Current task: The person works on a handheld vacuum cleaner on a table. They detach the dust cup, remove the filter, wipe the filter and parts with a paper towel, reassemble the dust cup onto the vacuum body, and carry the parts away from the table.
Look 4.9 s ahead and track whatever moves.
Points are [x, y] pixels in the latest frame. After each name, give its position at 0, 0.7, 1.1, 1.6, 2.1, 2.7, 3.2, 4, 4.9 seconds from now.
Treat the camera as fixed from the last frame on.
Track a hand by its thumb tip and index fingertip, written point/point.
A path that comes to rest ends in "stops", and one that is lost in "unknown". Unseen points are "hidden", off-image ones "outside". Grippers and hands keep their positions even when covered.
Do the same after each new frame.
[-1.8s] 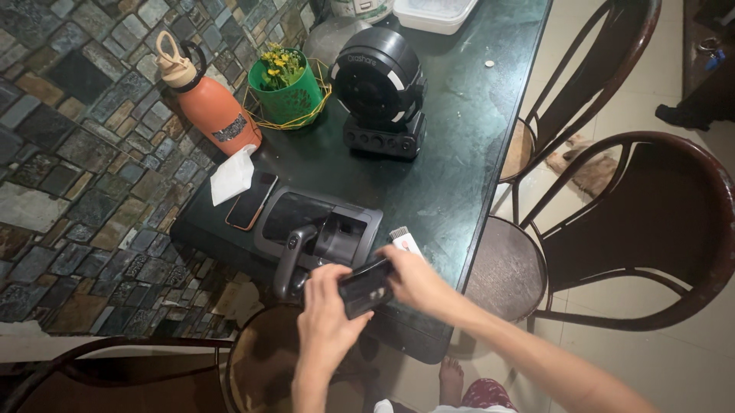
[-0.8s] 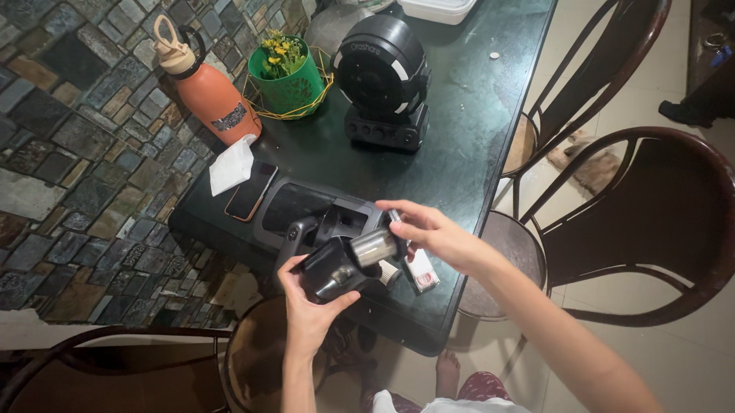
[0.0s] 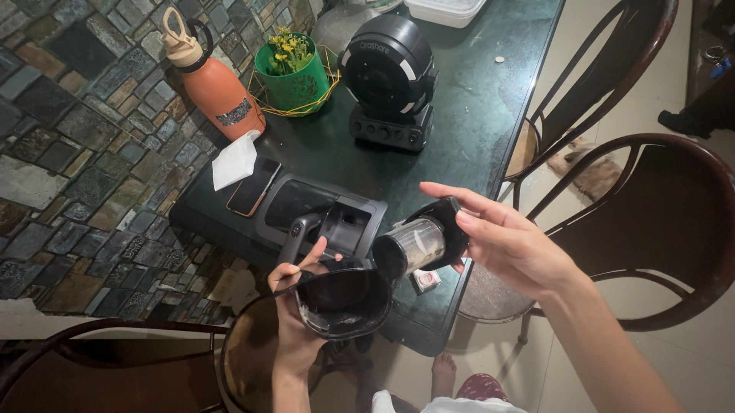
dark translucent dust cup: [342, 301] [326, 300] [334, 301] [328, 288] [346, 302] [375, 315] [326, 312] [325, 312] [356, 298]
metal mesh filter with black lid: [419, 241] [408, 244] [408, 243] [390, 248] [349, 250] [368, 232] [418, 203] [400, 236] [393, 230]
left hand: [354, 314]/[302, 265] [352, 330]/[301, 270] [339, 322]/[288, 278] [352, 317]/[302, 274] [362, 317]/[313, 272] [384, 352]/[341, 280] [345, 333]/[298, 300] [347, 328]/[294, 310] [375, 316]/[330, 292]
right hand: [461, 217]/[423, 189] [453, 225]/[418, 192] [453, 230]/[422, 194] [424, 254]/[404, 207] [364, 245]/[347, 212] [402, 218]/[388, 207] [455, 215]/[446, 198] [415, 257]/[421, 241] [396, 258]/[400, 246]

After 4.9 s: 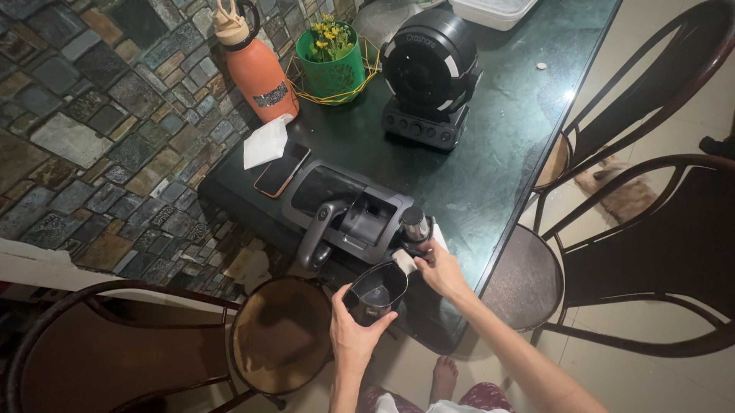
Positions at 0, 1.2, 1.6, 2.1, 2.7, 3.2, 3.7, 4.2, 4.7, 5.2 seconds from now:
dark translucent dust cup: [376, 293] [378, 304] [381, 300] [382, 276] [443, 200] [473, 212] [461, 219] stops
white paper towel: [265, 142] [265, 142] [265, 142] [265, 142] [261, 142] [306, 133] [379, 221] [403, 260] [405, 280] [400, 283]
left hand: [393, 313]/[351, 284] [390, 326]/[348, 287] [382, 322]/[345, 279] [389, 309]/[349, 240] [278, 169]/[276, 160] [308, 163]/[301, 146] [358, 223]/[345, 192] [376, 257]/[367, 227] [363, 267]/[348, 236] [386, 303]/[350, 249]
right hand: [416, 258]/[421, 247] [430, 259]/[417, 248] [419, 324]/[398, 261] [397, 303]/[406, 244] [438, 226]/[463, 198] [463, 234]/[493, 216] [453, 241]/[481, 219] [465, 253]/[469, 238] [432, 293]/[409, 257] [426, 250]/[407, 248]

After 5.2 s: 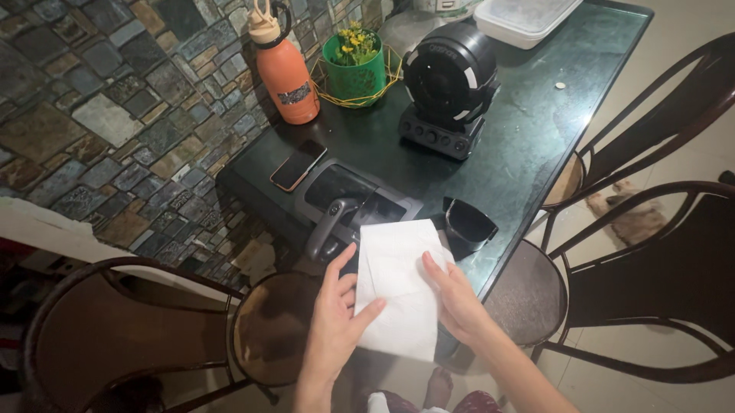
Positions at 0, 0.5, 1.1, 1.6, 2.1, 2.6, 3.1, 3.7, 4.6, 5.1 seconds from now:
dark translucent dust cup: [469, 227] [469, 227] [469, 227] [469, 227] [469, 227] [469, 227] [469, 227] [464, 228] [458, 229] [466, 247]
white paper towel: [399, 287] [364, 306] [340, 299] [340, 263] [329, 241] [325, 197] [313, 174] [421, 151] [504, 224] [480, 224]
small white paper towel piece: hidden hidden hidden hidden hidden hidden [286, 180] [270, 132] stops
left hand: [382, 304]/[352, 248] [355, 304]/[342, 245] [315, 272]/[320, 244] [270, 244]/[265, 229] [273, 230]/[213, 222] [298, 199]/[285, 181] [294, 185]/[301, 164] [265, 125]/[245, 94] [483, 249]/[449, 188] [482, 280]/[477, 210]
right hand: [426, 257]/[409, 254] [400, 272]/[389, 280] [375, 305]/[359, 259] [380, 273]/[367, 275] [421, 244]/[392, 244] [363, 191]/[348, 199] [335, 155]/[321, 155] [443, 166]/[458, 149] [511, 234]/[525, 223] [488, 213]/[458, 221]

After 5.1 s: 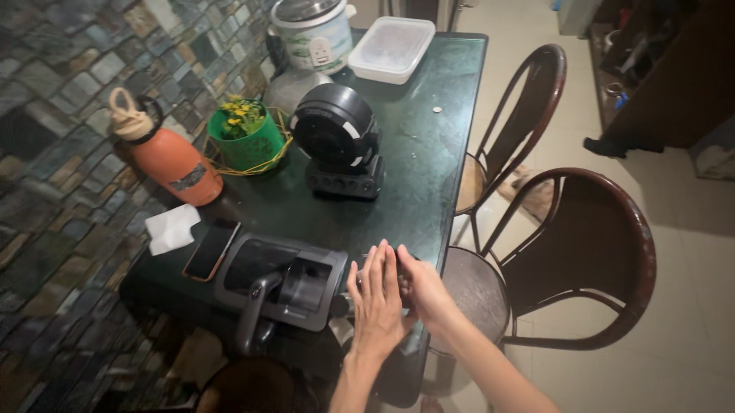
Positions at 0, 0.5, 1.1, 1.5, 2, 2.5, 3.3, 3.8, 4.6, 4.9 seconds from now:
dark translucent dust cup: [396, 281] [348, 290] outside outside outside outside [381, 333] [381, 316] [352, 297] [352, 290]
white paper towel: [395, 266] [354, 279] outside outside outside outside [376, 338] [402, 305] [397, 284] [380, 265]
left hand: [416, 311]/[388, 251] [361, 311]/[333, 276] outside outside outside outside [416, 368]/[347, 331] [442, 327]/[367, 298] [372, 327]/[356, 268] [391, 311]/[324, 256]
right hand: [401, 248]/[379, 262] [343, 292]/[332, 305] outside outside outside outside [394, 369]/[399, 369] [406, 322]/[401, 323] [401, 277]/[392, 271] [388, 251]/[380, 243]

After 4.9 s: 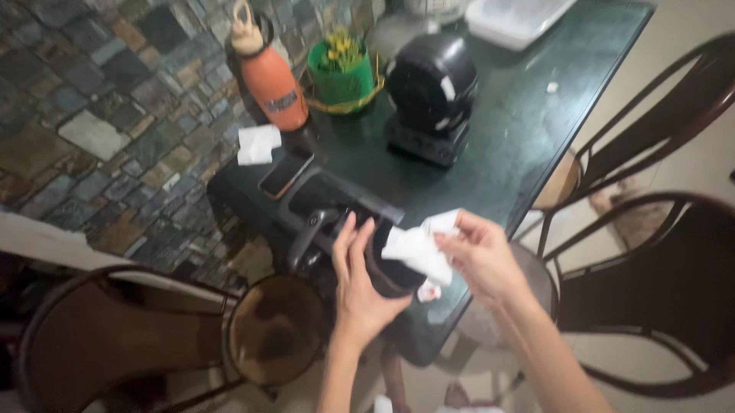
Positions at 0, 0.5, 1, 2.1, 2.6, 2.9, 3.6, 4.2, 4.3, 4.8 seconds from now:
dark translucent dust cup: [388, 259] [357, 240] [358, 225] [362, 229] [363, 247] [363, 255] [376, 252] [427, 289] [438, 297] [466, 309]
white paper towel: [421, 247] [394, 235] [360, 217] [372, 235] [373, 246] [379, 224] [446, 218] [461, 258] [472, 255] [492, 326]
left hand: [418, 293]/[369, 221] [390, 285]/[350, 203] [403, 273]/[348, 193] [386, 271]/[347, 196] [373, 292]/[362, 210] [370, 298]/[368, 210] [376, 296]/[372, 211] [421, 332]/[434, 249] [428, 340]/[442, 255] [462, 361]/[468, 274]
right hand: [433, 236]/[428, 225] [425, 232]/[421, 217] [365, 229]/[363, 217] [393, 263]/[379, 251] [369, 343]/[377, 282] [385, 317]/[394, 249] [465, 221]/[447, 226] [473, 309]/[460, 283] [482, 309]/[472, 286] [500, 359]/[496, 349]

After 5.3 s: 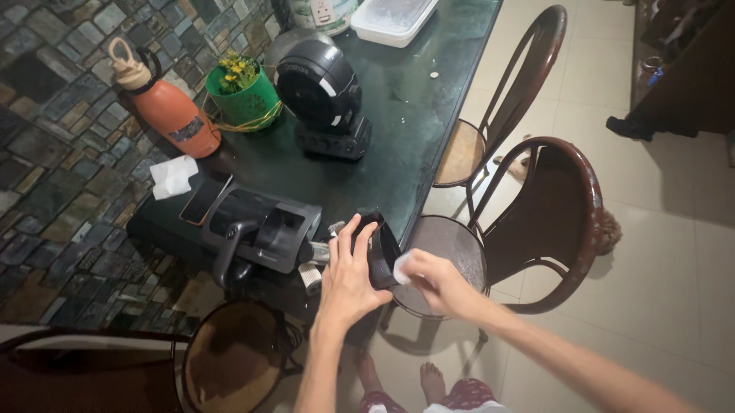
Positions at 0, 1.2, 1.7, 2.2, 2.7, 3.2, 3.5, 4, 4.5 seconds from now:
dark translucent dust cup: [378, 252] [398, 267] [374, 255] [364, 248] [379, 248] [443, 232] [419, 251] [376, 254] [366, 249]
metal mesh filter with black lid: [315, 252] [315, 252] [315, 252] [315, 252] [315, 252] [315, 252] [315, 252] [299, 250] [299, 248]
white paper towel: [403, 268] [436, 294] [422, 273] [407, 236] [411, 227] [482, 217] [455, 234] [399, 238] [386, 235]
left hand: [387, 297]/[373, 224] [406, 294]/[406, 247] [392, 277]/[354, 245] [380, 269]/[352, 245] [388, 260]/[365, 243] [449, 246]/[428, 226] [413, 257]/[396, 237] [325, 257]/[288, 253] [329, 249]/[292, 257]
right hand: [411, 281]/[404, 275] [403, 250]/[396, 256] [385, 239]/[382, 239] [405, 225]/[401, 212] [414, 223]/[412, 213] [462, 226]/[472, 206] [440, 239]/[444, 224] [384, 245]/[391, 232] [373, 243]/[379, 229]

